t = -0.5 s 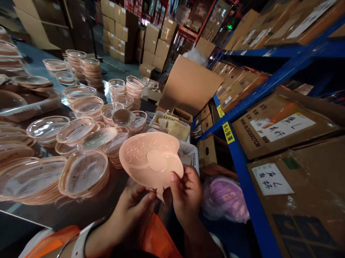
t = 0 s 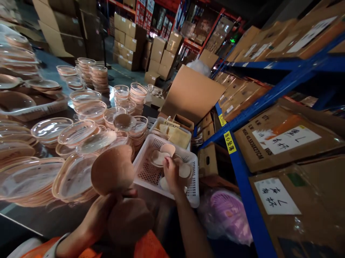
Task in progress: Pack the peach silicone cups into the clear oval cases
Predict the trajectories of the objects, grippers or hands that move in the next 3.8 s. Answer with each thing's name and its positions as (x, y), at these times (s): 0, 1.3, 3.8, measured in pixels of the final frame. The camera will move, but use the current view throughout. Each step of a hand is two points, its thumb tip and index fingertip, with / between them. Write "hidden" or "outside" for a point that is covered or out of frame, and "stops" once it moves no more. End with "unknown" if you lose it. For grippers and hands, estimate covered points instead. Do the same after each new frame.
peach silicone cup: (164, 153) (146, 165) hidden
right hand: (164, 160)/(160, 161) (162, 168)/(154, 166) (169, 171)/(169, 169)

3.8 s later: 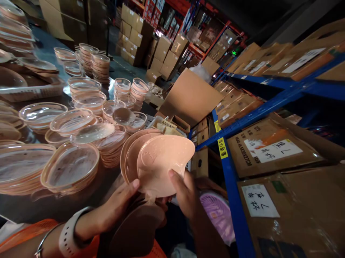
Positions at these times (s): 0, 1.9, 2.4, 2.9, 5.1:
stack of peach silicone cups: hidden (107, 165) (25, 164) (73, 156) hidden
peach silicone cup: hidden (150, 180) (85, 211) stops
right hand: (168, 168)/(167, 167) (156, 165)/(163, 158) (123, 193)/(123, 190) (156, 160)/(160, 164) (170, 175)/(166, 171)

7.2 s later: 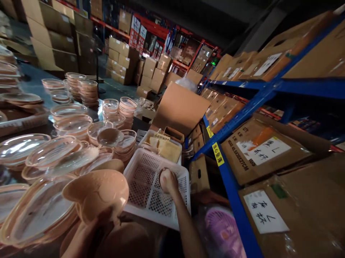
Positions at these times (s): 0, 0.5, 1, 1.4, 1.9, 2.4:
stack of peach silicone cups: hidden hidden (111, 190) (112, 191) (122, 183) (126, 184)
peach silicone cup: (164, 178) (164, 200) (132, 179) (141, 172) hidden hidden
right hand: (164, 176)/(162, 176) (157, 191)/(159, 188) (133, 211)/(131, 206) outside/(125, 217) (142, 210)/(139, 213) (143, 218)/(138, 213)

